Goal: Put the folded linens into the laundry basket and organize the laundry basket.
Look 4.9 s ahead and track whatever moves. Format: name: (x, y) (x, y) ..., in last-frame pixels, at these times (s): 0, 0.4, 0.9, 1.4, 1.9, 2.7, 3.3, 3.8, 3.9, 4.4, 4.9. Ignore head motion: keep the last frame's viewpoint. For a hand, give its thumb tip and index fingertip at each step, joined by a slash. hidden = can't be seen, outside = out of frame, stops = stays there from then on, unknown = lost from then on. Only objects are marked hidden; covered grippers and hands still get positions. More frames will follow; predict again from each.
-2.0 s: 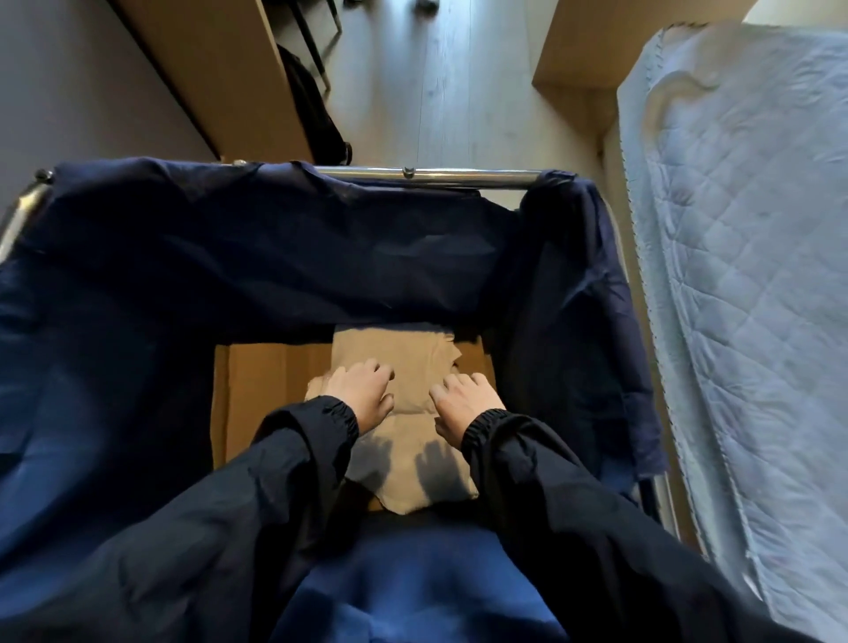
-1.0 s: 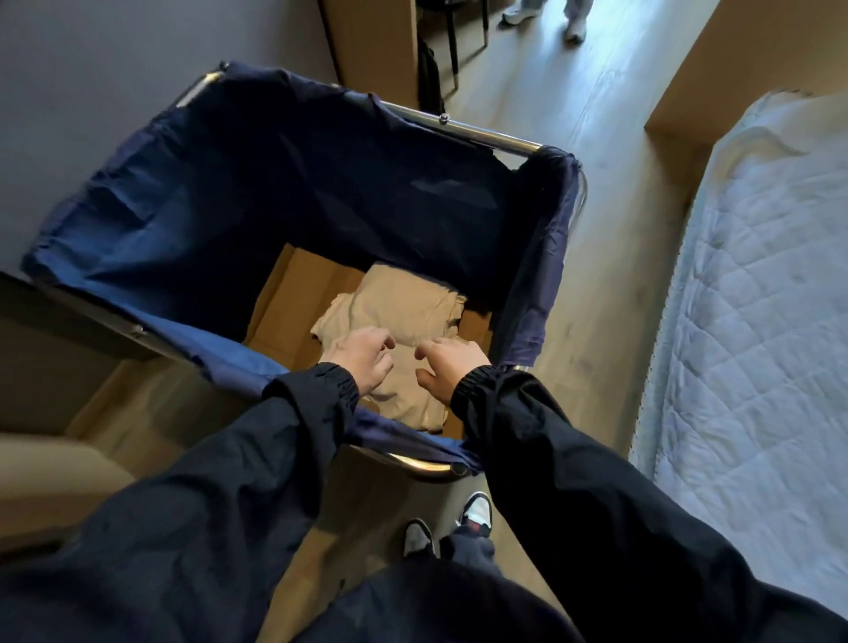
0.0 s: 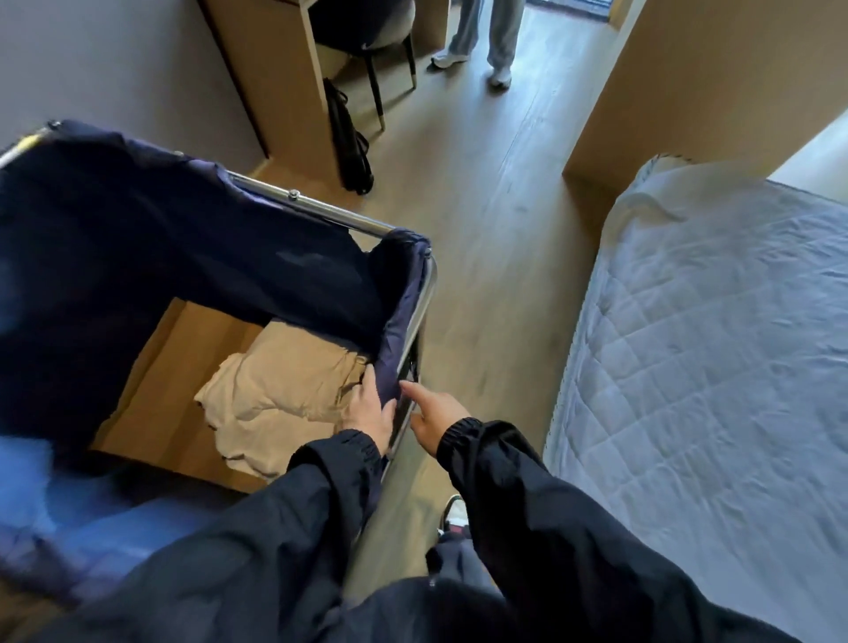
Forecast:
blue fabric laundry cart with metal frame: (199, 351) (197, 352) (194, 339) (160, 349) (202, 331) (222, 334) (214, 340) (201, 373) (210, 377) (229, 358) (263, 390)
left hand: (391, 398)/(366, 365) (397, 362)/(383, 343) (430, 255)/(419, 265) (413, 232)/(391, 232) (433, 246)/(408, 241) (438, 230)/(398, 226) (427, 254)/(405, 240) (430, 250)/(406, 229) (431, 250)/(409, 228) (445, 249)/(420, 219) (461, 257)/(453, 266)
right hand: (417, 410)/(401, 380) (423, 339)/(410, 310) (427, 234)/(416, 221) (432, 244)/(416, 256) (437, 262)/(419, 264) (427, 259)/(446, 233) (430, 266)/(436, 256) (422, 266)/(414, 272) (421, 267)/(418, 274) (424, 272)/(425, 272) (434, 269)/(433, 273)

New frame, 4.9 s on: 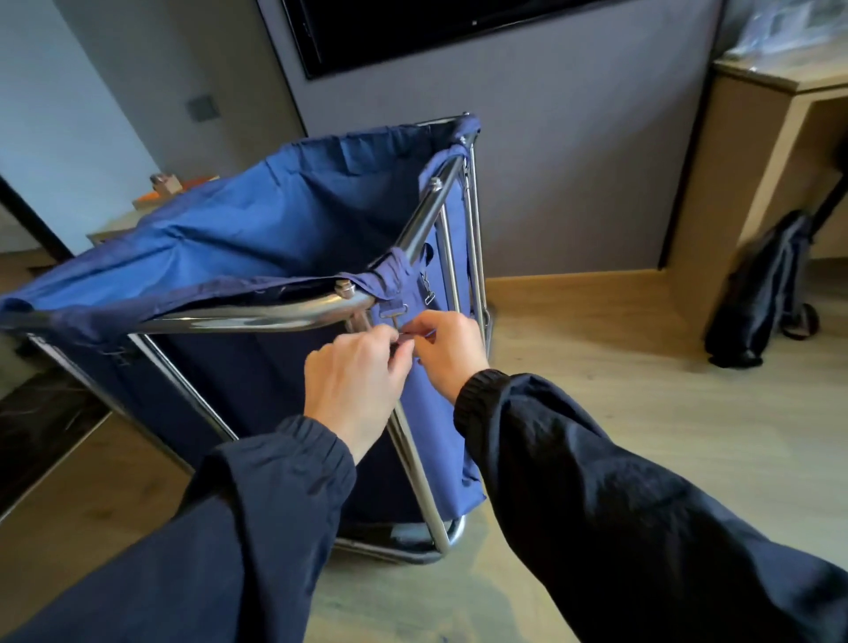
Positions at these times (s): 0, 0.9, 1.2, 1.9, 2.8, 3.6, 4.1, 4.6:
blue fabric laundry cart with metal frame: (292, 305) (323, 302) (314, 301) (316, 301) (318, 297) stops
left hand: (408, 332)/(397, 337) (404, 323)/(413, 344) (402, 322)/(400, 346) (389, 325)/(386, 352) (398, 324)/(409, 319) (393, 324)/(414, 326) (387, 326)/(409, 343) (387, 322)/(393, 328)

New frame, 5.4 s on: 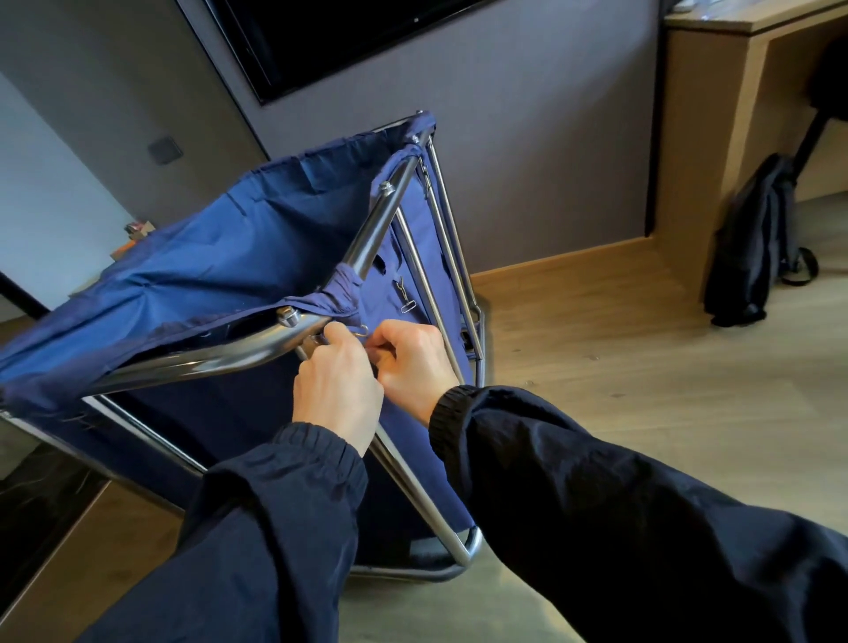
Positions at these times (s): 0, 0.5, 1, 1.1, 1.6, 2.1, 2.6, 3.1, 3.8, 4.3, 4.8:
blue fabric laundry cart with metal frame: (272, 325) (274, 325) (279, 328) (280, 326) (285, 321) (281, 323) (274, 323) (262, 331) (307, 318) (345, 244) (311, 171)
left hand: (349, 354)/(340, 340) (344, 343)/(345, 352) (345, 338)/(361, 347) (346, 335)/(366, 359) (355, 333)/(371, 345) (355, 336)/(374, 363) (353, 327)/(369, 337) (360, 316)/(362, 364) (373, 264)/(353, 227) (399, 211)/(391, 213) (405, 185)/(398, 168)
right hand: (375, 345)/(373, 351) (372, 347)/(379, 356) (374, 346)/(377, 354) (373, 346)/(375, 354) (377, 351)/(375, 359) (375, 343)/(373, 352) (377, 335)/(376, 347) (382, 327)/(373, 326) (410, 326)/(409, 346) (434, 277)/(428, 301) (427, 182)/(418, 191)

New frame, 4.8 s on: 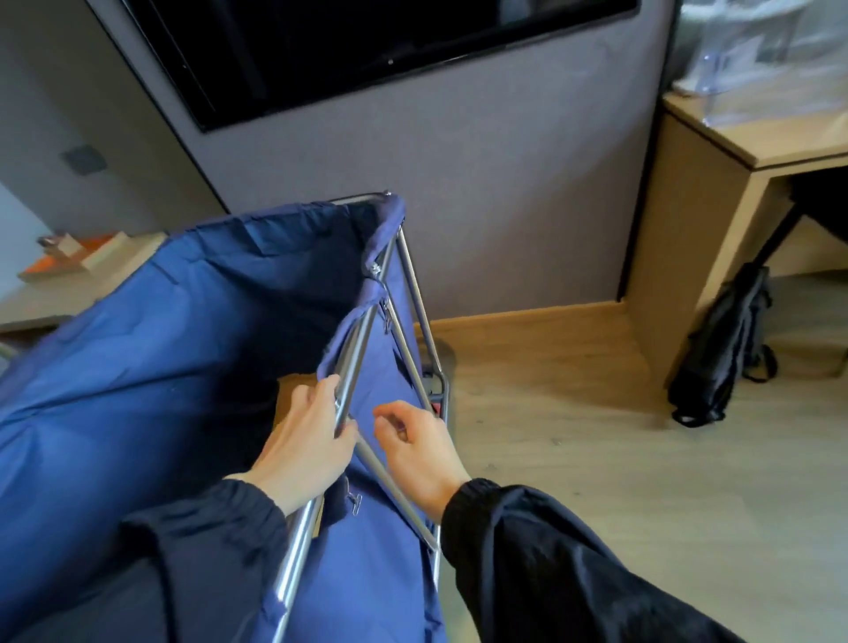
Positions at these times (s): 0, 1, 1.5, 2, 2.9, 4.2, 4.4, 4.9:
blue fabric laundry cart with metal frame: (225, 411) (306, 291) (311, 286) (343, 275) (350, 279) (324, 268) (319, 258) (306, 241)
left hand: (353, 416)/(346, 379) (387, 301)/(381, 293) (373, 319)/(370, 307) (392, 304)/(399, 310) (371, 319)/(385, 314) (377, 262)/(374, 264) (368, 258)/(368, 258) (367, 239)/(356, 240)
right hand: (381, 417)/(369, 416) (394, 330)/(386, 303) (380, 323)/(390, 323) (385, 330)/(392, 319) (391, 323)/(390, 318) (398, 293)/(395, 282) (398, 261)/(390, 254) (390, 217)/(384, 213)

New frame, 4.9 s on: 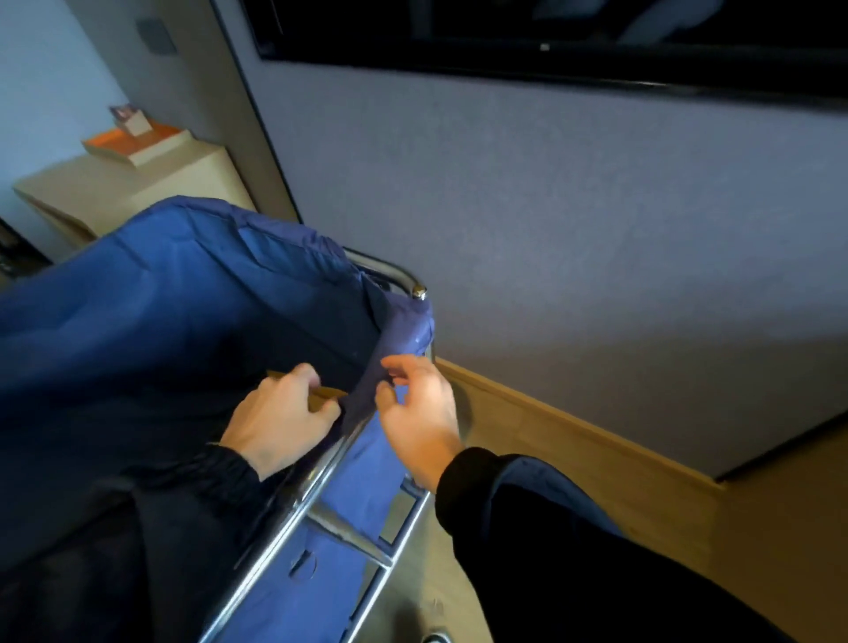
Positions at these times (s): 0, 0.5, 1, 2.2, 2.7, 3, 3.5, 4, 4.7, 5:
blue fabric laundry cart with metal frame: (212, 398) (253, 291) (269, 265) (220, 244) (248, 235) (239, 239) (216, 295) stops
left hand: (333, 399)/(320, 389) (371, 274)/(365, 261) (342, 231)/(323, 234) (337, 240)/(311, 244) (328, 224)/(321, 236) (315, 234)/(310, 244) (272, 254)/(259, 270) (271, 278)/(247, 282) (264, 287)/(259, 292) (259, 279)/(264, 284)
right hand: (384, 383)/(384, 359) (404, 270)/(399, 267) (379, 260)/(377, 270) (334, 263)/(327, 261) (321, 272)/(312, 264) (314, 271)/(306, 275) (266, 296)/(274, 310) (269, 297)/(268, 301) (261, 295)/(261, 305) (261, 295)/(255, 300)

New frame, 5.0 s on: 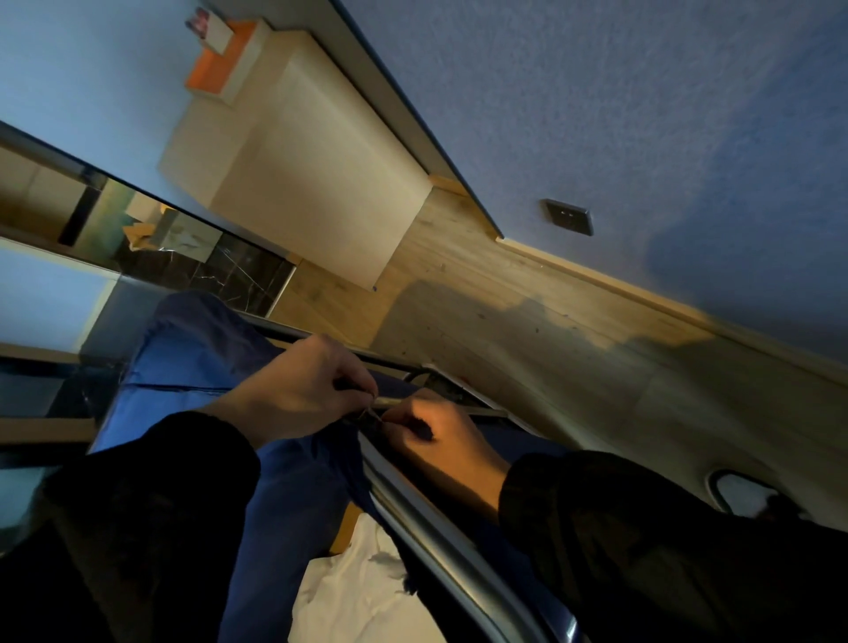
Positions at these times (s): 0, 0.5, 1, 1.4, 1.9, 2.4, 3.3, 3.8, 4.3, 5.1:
left hand: (371, 394)/(381, 402) (383, 404)/(376, 423) (385, 415)/(377, 427) (383, 407)/(378, 417) (387, 399)/(378, 412) (389, 404)/(390, 415) (389, 413)/(393, 424) (393, 406)/(397, 416) (395, 407)/(399, 418) (399, 414)/(400, 423)
right hand: (380, 426)/(374, 425) (366, 432)/(370, 429) (399, 420)/(383, 426) (393, 432)/(378, 422) (385, 451)/(386, 428) (385, 444)/(389, 417) (388, 434)/(384, 407) (393, 435)/(390, 411) stops

